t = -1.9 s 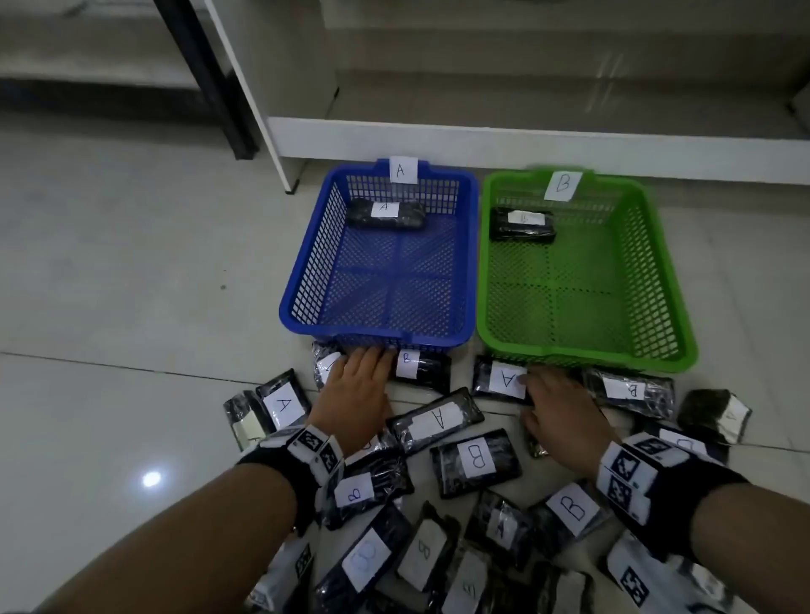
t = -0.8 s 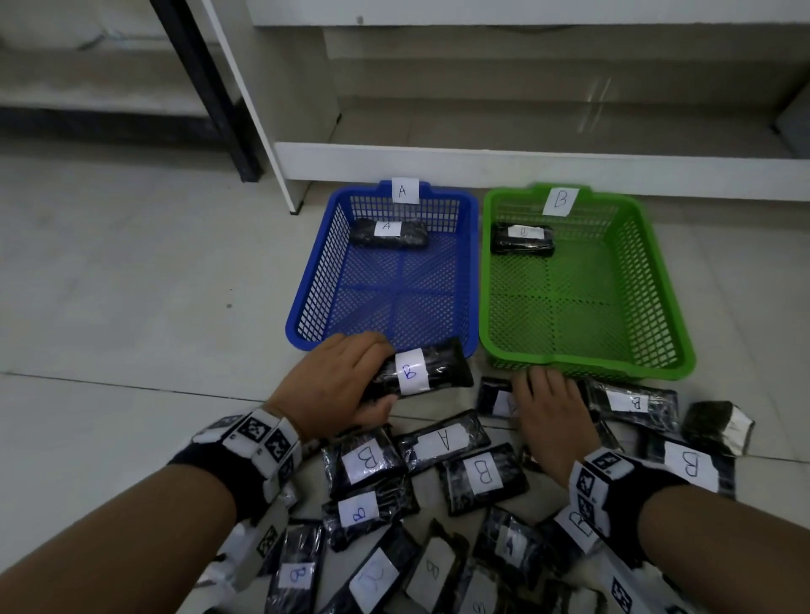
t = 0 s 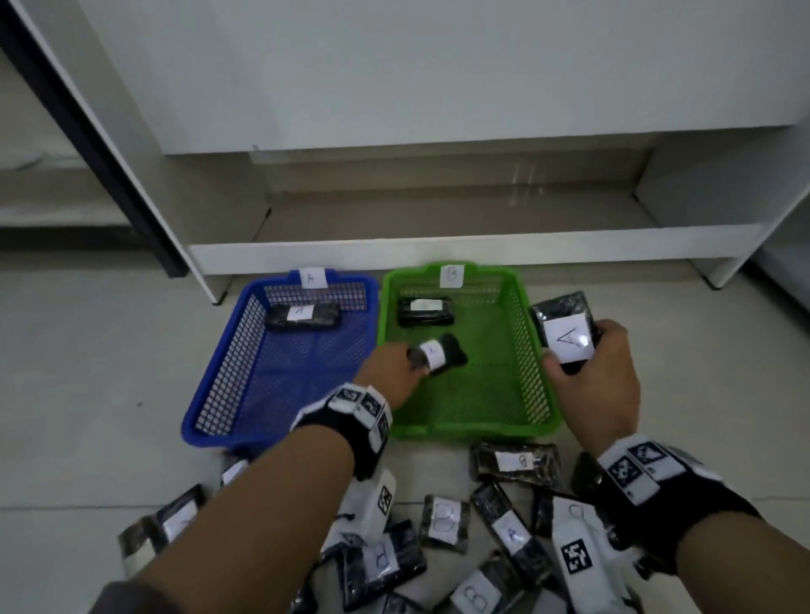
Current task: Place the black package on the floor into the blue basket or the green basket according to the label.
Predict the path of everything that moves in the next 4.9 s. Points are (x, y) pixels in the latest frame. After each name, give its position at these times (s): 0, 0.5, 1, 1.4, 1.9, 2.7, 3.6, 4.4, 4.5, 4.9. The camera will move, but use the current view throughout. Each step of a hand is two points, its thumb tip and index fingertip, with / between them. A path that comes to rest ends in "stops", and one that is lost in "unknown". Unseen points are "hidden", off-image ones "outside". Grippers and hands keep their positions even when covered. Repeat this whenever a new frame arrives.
black package labeled B: (435, 354) (444, 392) (422, 399) stops
black package labeled A: (566, 332) (555, 346) (380, 335) (310, 410) (316, 416) stops
flat black package labeled A: (181, 515) (181, 515) (181, 515) (181, 515) (186, 533) (129, 469) (307, 374) (305, 381) (307, 379) (298, 383)
crinkled black package labeled A: (234, 471) (234, 471) (234, 471) (234, 471) (234, 471) (221, 494) (481, 355) (347, 368) (347, 373) (336, 387)
left hand: (423, 367)/(413, 363) (419, 402)/(408, 387) (235, 375)/(248, 356) (134, 475)/(146, 455) (198, 536)/(198, 487) (114, 458)/(131, 443) (296, 383)/(283, 368) (298, 389)/(281, 381) (301, 390)/(286, 390) (276, 421)/(276, 392)
right hand: (548, 352)/(584, 331) (538, 364)/(570, 344) (370, 356)/(396, 332) (316, 420)/(321, 399) (231, 432)/(228, 430) (204, 526)/(230, 485) (484, 385)/(499, 359) (341, 382)/(347, 363) (334, 390)/(346, 375) (319, 400)/(323, 387)

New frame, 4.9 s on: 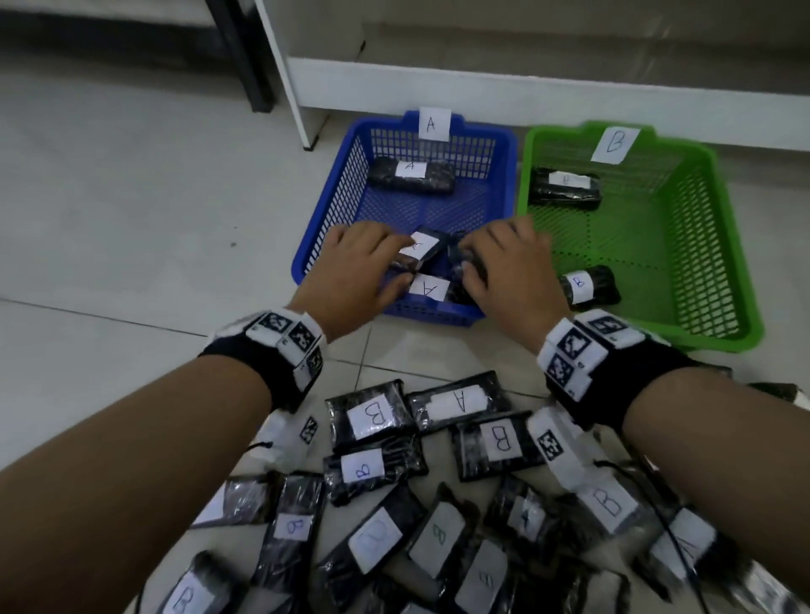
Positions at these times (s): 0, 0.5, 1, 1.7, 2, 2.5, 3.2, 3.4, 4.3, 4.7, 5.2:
wide black package labeled B: (370, 415) (386, 409) (400, 375) (636, 277) (631, 278) (628, 289) (624, 304) stops
long black package labeled A: (457, 403) (439, 404) (477, 334) (776, 264) (772, 266) (604, 213) (433, 267) stops
long package with yellow A label: (259, 408) (259, 408) (259, 408) (259, 408) (259, 408) hidden hidden hidden (270, 430) (298, 371) (373, 209)
black package with blue B label: (372, 465) (372, 465) (372, 465) (372, 465) (372, 465) (372, 465) (372, 465) (372, 465) (357, 475) (380, 407) (631, 202)
left hand: (409, 278)/(407, 246) (394, 426)/(388, 369) (434, 360)/(427, 325) (620, 274)/(614, 240) (621, 271)/(599, 262) (539, 256)/(541, 248) (356, 290)/(357, 279) (357, 290)/(358, 278) (244, 429)/(277, 378) (291, 386)/(279, 363) (370, 230)/(348, 215)
right hand: (464, 262)/(465, 249) (451, 418)/(446, 370) (505, 354)/(502, 334) (783, 297)/(804, 266) (781, 304)/outside (618, 243)/(628, 211) (472, 267)/(453, 253) (477, 266)/(469, 257) (353, 503)/(341, 422) (381, 429)/(376, 383) (623, 262)/(653, 196)

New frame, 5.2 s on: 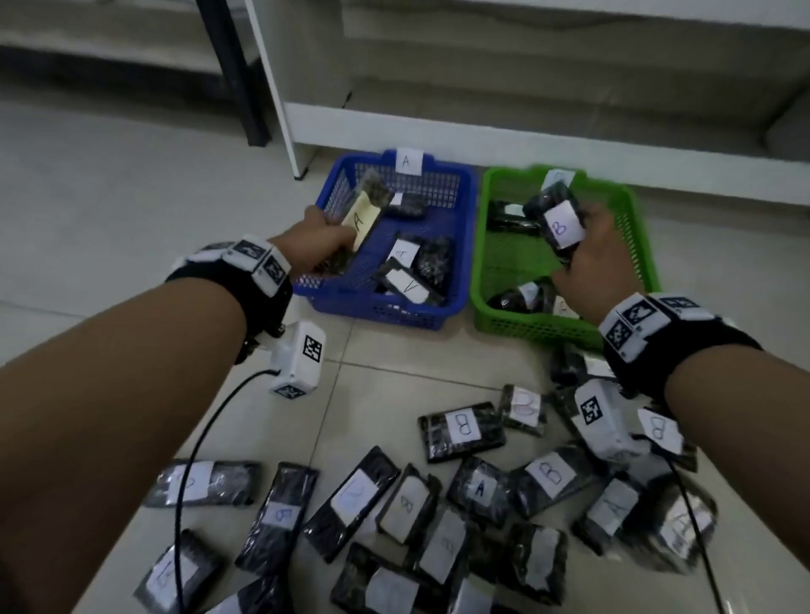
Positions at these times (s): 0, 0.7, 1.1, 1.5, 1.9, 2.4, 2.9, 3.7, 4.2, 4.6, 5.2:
long package with yellow A label: (357, 222) (375, 252) (374, 257) (361, 260) (358, 266) stops
black package with blue B label: (559, 222) (642, 249) (606, 258) (589, 291) stops
long shiny package labeled B: (202, 482) (202, 482) (202, 482) (202, 482) (202, 482) (202, 482) (217, 474) (410, 365) (530, 253) (516, 267) (509, 273)
slim black package with blue B label: (278, 516) (278, 516) (278, 516) (278, 516) (278, 516) (278, 516) (289, 509) (537, 231) (624, 274) (587, 261) (562, 288)
left hand: (354, 239)/(336, 227) (368, 267)/(347, 264) (369, 291)/(350, 268) (371, 276)/(360, 274) (349, 276)/(344, 264) (229, 459)/(235, 414) (197, 494)/(235, 447) (391, 378)/(408, 361) (523, 272)/(518, 230) (511, 276)/(508, 266) (530, 280)/(520, 263)
right hand: (556, 268)/(575, 217) (631, 287)/(659, 262) (607, 291)/(620, 268) (606, 310)/(596, 313) (537, 263)/(541, 242) (299, 458)/(282, 420) (300, 504)/(283, 464) (559, 249)/(564, 231) (648, 294)/(649, 283) (606, 285)/(596, 267) (556, 284)/(572, 280)

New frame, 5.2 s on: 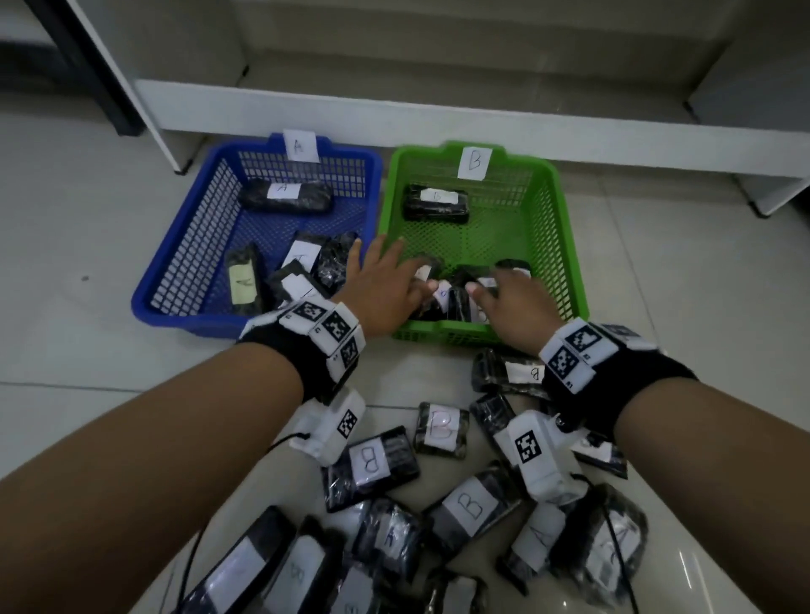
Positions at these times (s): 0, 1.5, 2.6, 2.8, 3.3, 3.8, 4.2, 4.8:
short black package labeled B: hidden (81, 611) (442, 257) (437, 253) (435, 258) (402, 227) (409, 227) (409, 227)
black package with white B band: hidden outside (580, 256) (573, 270) (524, 251) (488, 273) (488, 265) (488, 265)
left hand: (433, 284)/(427, 262) outside/(76, 583) (447, 274)/(420, 245) (438, 274)/(415, 241) (440, 261)/(438, 234) (414, 265)/(402, 217) (404, 295)/(402, 246) (210, 591)/(258, 502)
right hand: (466, 285)/(489, 276) outside/(124, 581) (588, 273)/(618, 265) (584, 286)/(618, 266) (525, 273)/(536, 243) (482, 296)/(513, 265) (452, 293)/(472, 250) (314, 570)/(283, 486)

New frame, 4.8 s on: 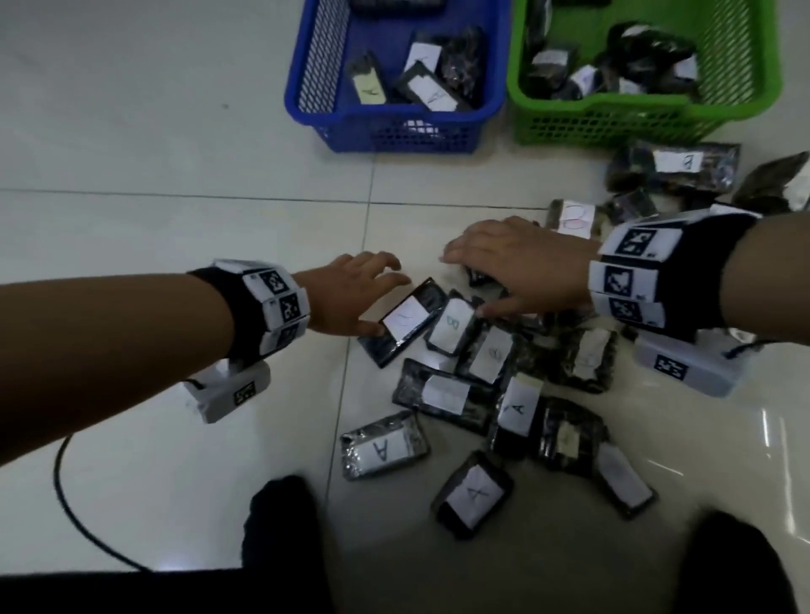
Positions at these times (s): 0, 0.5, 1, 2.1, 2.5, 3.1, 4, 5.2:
long black package with faint B label: (404, 320) (404, 326) (447, 181) (578, 41) (590, 30) stops
black package with green B label: (452, 324) (445, 335) (513, 128) (715, 33) (702, 52) stops
shiny olive-black package labeled A: (383, 446) (383, 446) (383, 446) (383, 446) (383, 446) (383, 446) (387, 438) (371, 38)
long black package with faded label: (444, 394) (444, 394) (444, 394) (444, 394) (444, 394) (444, 394) (432, 395) (592, 22)
left hand: (385, 330)/(410, 276) (404, 351)/(391, 312) (436, 220)/(425, 173) (581, 49)/(558, 40) (622, 41)/outside (473, 215)/(491, 174) (368, 463)/(386, 400) (393, 50)/(337, 28)
right hand: (470, 310)/(437, 252) (456, 347)/(422, 307) (495, 155)/(520, 109) (723, 60)/(729, 32) (696, 80)/(703, 62) (536, 173)/(529, 126) (432, 398)/(419, 361) (623, 14)/(599, 15)

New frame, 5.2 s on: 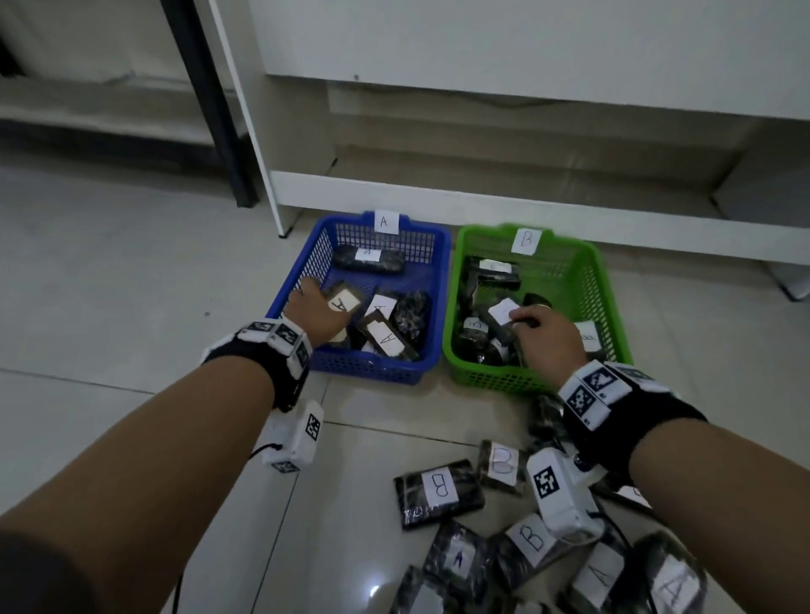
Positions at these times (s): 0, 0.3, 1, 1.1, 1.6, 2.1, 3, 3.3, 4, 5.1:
shiny olive-black package labeled A: (342, 301) (329, 314) (329, 321) stops
long black package with faded label: (502, 317) (481, 314) (484, 319) stops
black package with large A label: outside outside outside outside outside outside outside (406, 488) (312, 311) (347, 342)
bulky black package with small yellow label: outside outside outside outside outside outside outside (493, 464) (423, 319) (390, 341)
left hand: (357, 310)/(317, 288) (327, 328)/(305, 304) (321, 321)/(311, 329) (322, 317)/(311, 330) (418, 450)/(434, 420) outside outside (403, 505)/(439, 461) (310, 307)/(296, 298) (333, 329)/(326, 335)
right hand: (521, 320)/(506, 315) (498, 324)/(484, 315) (474, 346)/(484, 327) (472, 347)/(484, 323) (473, 467)/(461, 422) outside outside (475, 506)/(490, 450) (415, 338)/(428, 291) (392, 347)/(398, 344)

